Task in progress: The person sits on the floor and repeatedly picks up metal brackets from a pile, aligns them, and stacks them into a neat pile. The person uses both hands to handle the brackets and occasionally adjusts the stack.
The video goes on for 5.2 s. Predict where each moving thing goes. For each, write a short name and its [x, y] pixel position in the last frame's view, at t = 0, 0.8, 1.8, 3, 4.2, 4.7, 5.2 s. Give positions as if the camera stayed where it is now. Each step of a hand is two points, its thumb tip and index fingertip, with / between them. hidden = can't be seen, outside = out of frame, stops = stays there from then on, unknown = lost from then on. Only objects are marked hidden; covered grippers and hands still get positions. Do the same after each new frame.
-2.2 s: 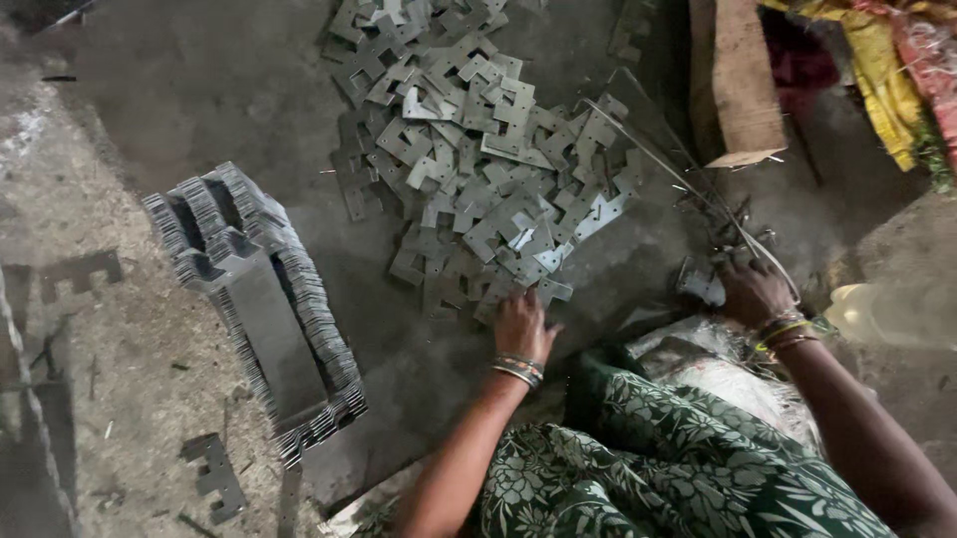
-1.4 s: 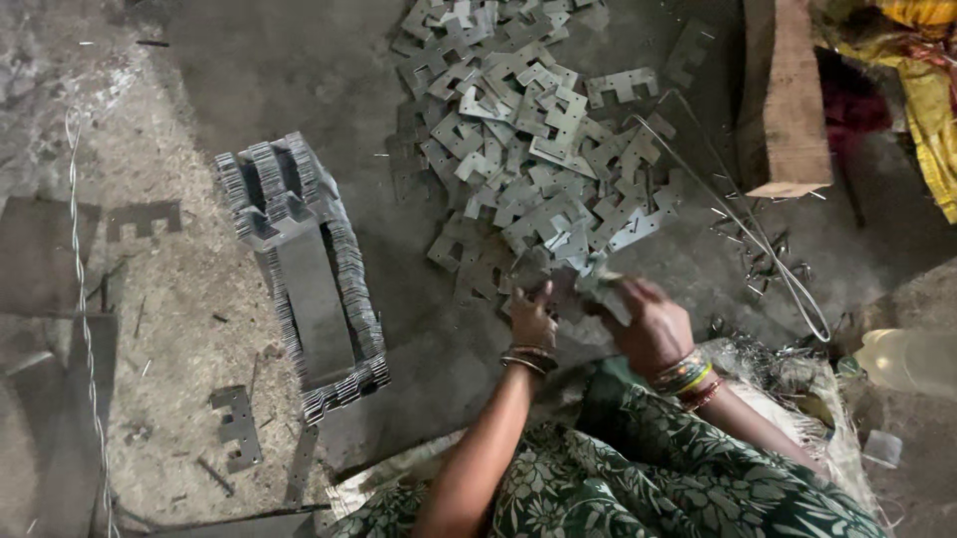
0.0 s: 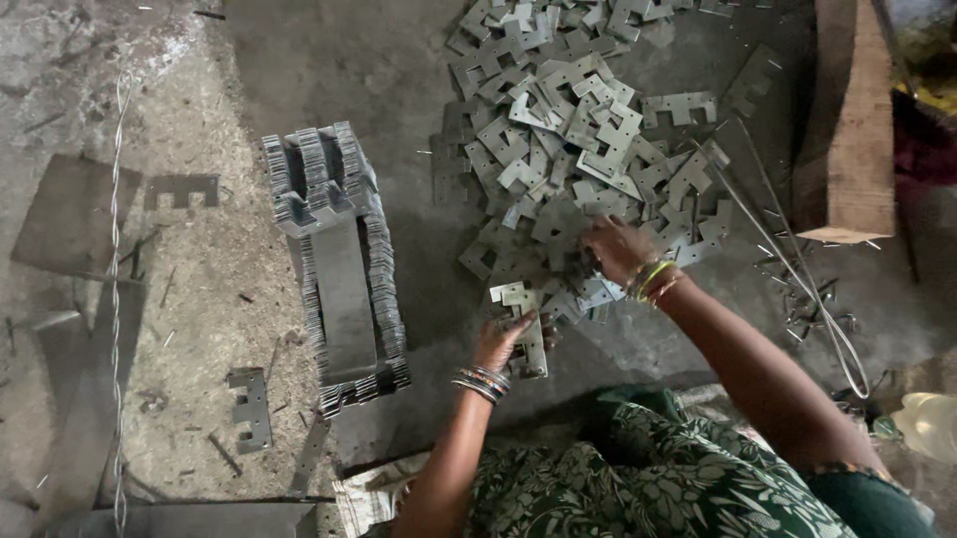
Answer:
left hand: [528, 317]/[524, 315] [514, 306]/[519, 310] [505, 307]/[499, 300] [504, 318]/[500, 313] [508, 316]/[516, 308] [507, 315]/[518, 305] [500, 326]/[510, 321]
right hand: [595, 254]/[572, 231] [592, 299]/[576, 283] [602, 225]/[631, 203] [647, 252]/[626, 230] [607, 285]/[592, 267] [600, 298]/[593, 282] [588, 305]/[574, 296]

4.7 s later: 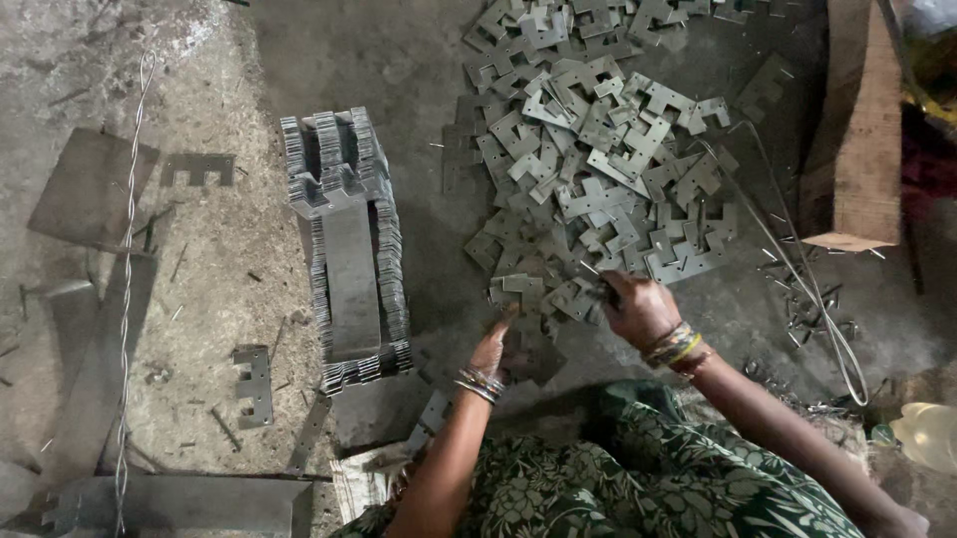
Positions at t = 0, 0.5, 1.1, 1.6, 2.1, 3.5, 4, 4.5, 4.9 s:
bunch of E-shaped metal brackets: [526, 326] [523, 331] [507, 333] [501, 335] [484, 334] [489, 353] [493, 343] [505, 340] [509, 344]
left hand: [511, 307]/[522, 299] [503, 318]/[514, 315] [488, 315]/[509, 315] [464, 308]/[482, 300] [450, 307]/[490, 304] [455, 327]/[487, 327] [470, 329]/[509, 331] [476, 322]/[503, 318] [473, 320]/[524, 324]
right hand: [605, 294]/[599, 278] [593, 302]/[579, 291] [575, 311]/[561, 290] [552, 296]/[527, 277] [553, 289]/[527, 279] [535, 303]/[533, 268] [586, 282]/[586, 257] [668, 275]/[657, 243] [676, 276]/[669, 253]

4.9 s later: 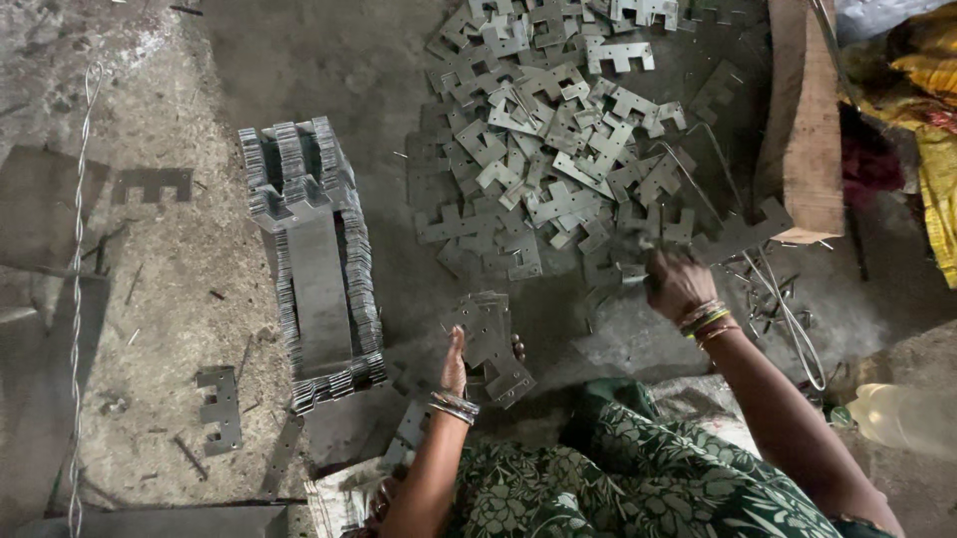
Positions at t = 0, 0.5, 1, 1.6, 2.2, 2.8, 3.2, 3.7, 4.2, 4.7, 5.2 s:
bunch of E-shaped metal brackets: [490, 347] [509, 339] [514, 337] [513, 339] [512, 347] [507, 342] [553, 322] [521, 343] [531, 350] [512, 332] [323, 224]
left hand: [453, 325]/[504, 326] [479, 319]/[504, 316] [496, 329]/[515, 326] [488, 323]/[507, 319] [503, 346]/[521, 337] [496, 333]/[509, 326] [536, 346]/[525, 337] [496, 327]/[488, 299] [491, 333]/[490, 327] [370, 258]/[362, 253] [185, 238]/[216, 229]
right hand: [648, 271]/[641, 249] [617, 291]/[617, 270] [634, 261]/[623, 241] [642, 239]/[641, 208] [667, 210]/[671, 184] [590, 314]/[592, 287] [542, 364]/[557, 295] [540, 361]/[541, 316] [537, 369]/[542, 318] [532, 353]/[536, 306] [364, 250]/[348, 199]

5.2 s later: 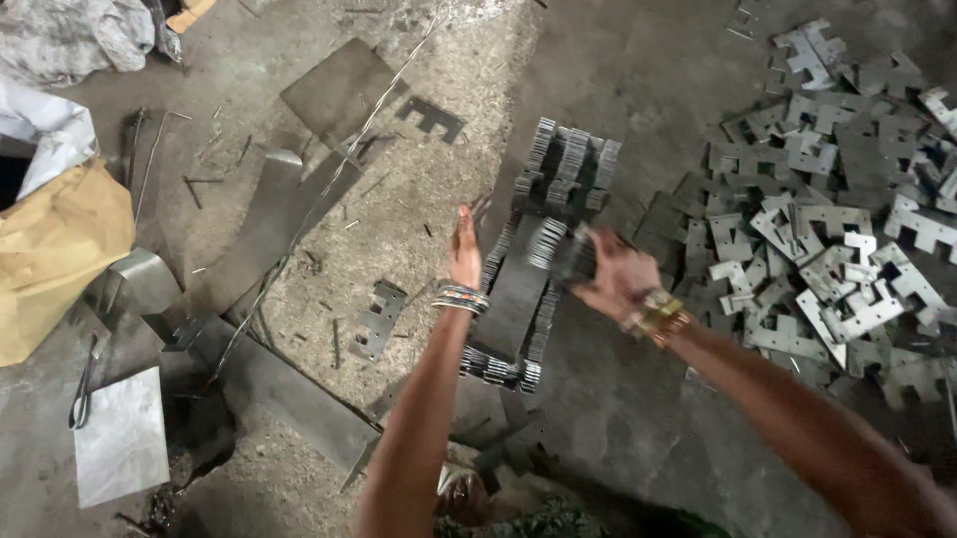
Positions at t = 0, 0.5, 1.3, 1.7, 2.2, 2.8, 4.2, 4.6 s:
bunch of E-shaped metal brackets: [559, 250] [549, 203] [545, 232] stops
bunch of E-shaped metal brackets: hidden hidden hidden hidden hidden [717, 456] [700, 425] [701, 397]
long bent wire hook: hidden hidden hidden hidden hidden outside [865, 497] outside
left hand: [461, 203]/[472, 203] [489, 150]/[499, 154] [569, 439]/[563, 424] [478, 484]/[474, 470] [533, 487]/[533, 485] [684, 505]/[687, 464] [686, 436]/[678, 422] [696, 411]/[686, 389]
right hand: [580, 293]/[594, 242] [533, 229]/[611, 171] [663, 354]/[659, 293] [526, 490]/[506, 452] [775, 451]/[790, 425] outside [844, 514]/[861, 493] outside

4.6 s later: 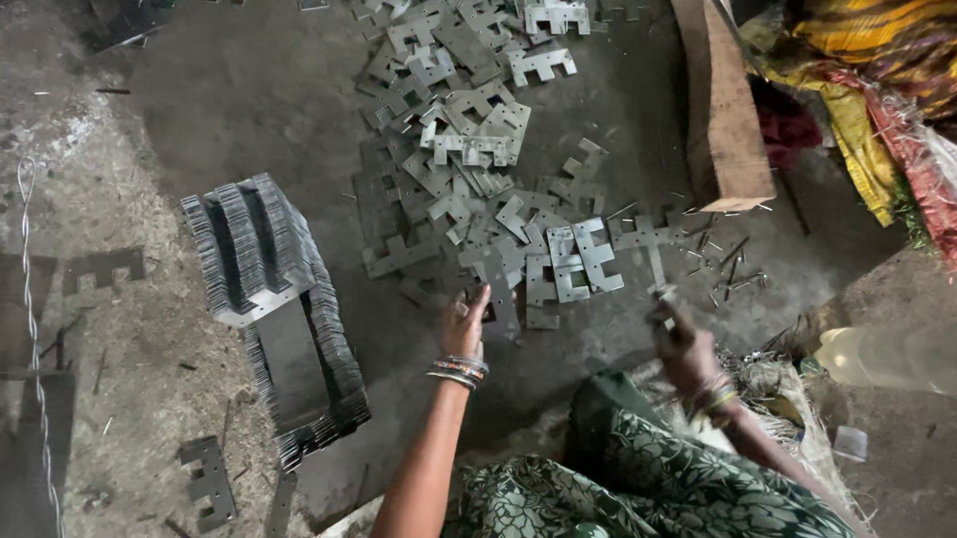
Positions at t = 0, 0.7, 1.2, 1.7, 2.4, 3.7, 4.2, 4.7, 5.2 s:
bunch of E-shaped metal brackets: [486, 281] [505, 312] [519, 311] [512, 318] [498, 317] [481, 328] [481, 332] [489, 326] [478, 330]
long bent wire hook: [658, 276] [706, 243] stops
left hand: [487, 295]/[477, 284] [509, 308]/[497, 295] [506, 297]/[512, 290] [482, 301]/[481, 289] [457, 310]/[493, 298] [442, 314]/[462, 313] [442, 318]/[457, 316] [479, 325]/[464, 305] [435, 312]/[468, 312]
right hand: [656, 320]/[654, 297] [629, 230]/[625, 206] [582, 253]/[607, 239] [551, 271]/[573, 254] [560, 260]/[584, 248] [506, 266]/[493, 242] [552, 241]/[559, 202] [530, 263]/[533, 237] [530, 271]/[513, 247]

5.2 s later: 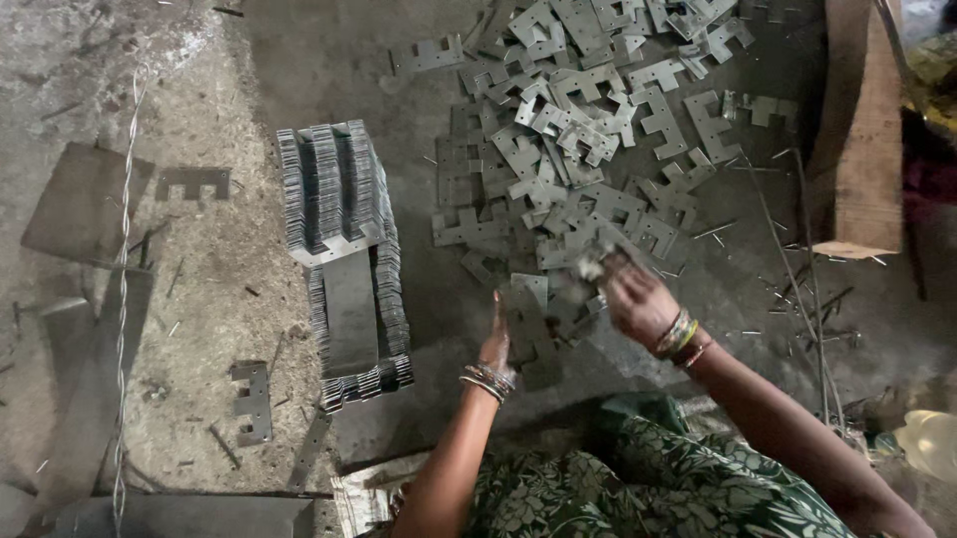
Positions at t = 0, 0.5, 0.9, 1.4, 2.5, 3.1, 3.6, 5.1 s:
bunch of E-shaped metal brackets: [531, 326] [525, 322] [521, 318] [523, 327] [522, 332] [522, 339] [522, 343] [524, 332]
left hand: [492, 299]/[524, 305] [506, 302]/[519, 303] [530, 316]/[526, 310] [493, 304]/[516, 302] [489, 308]/[503, 302] [488, 311]/[508, 312] [492, 317]/[500, 313] [489, 309]/[511, 311]
right hand: [606, 282]/[593, 253] [578, 268]/[576, 244] [578, 247]/[580, 205] [587, 293]/[570, 272] [603, 292]/[603, 257] [609, 329]/[590, 306] [601, 326]/[588, 315] [557, 287]/[568, 261]

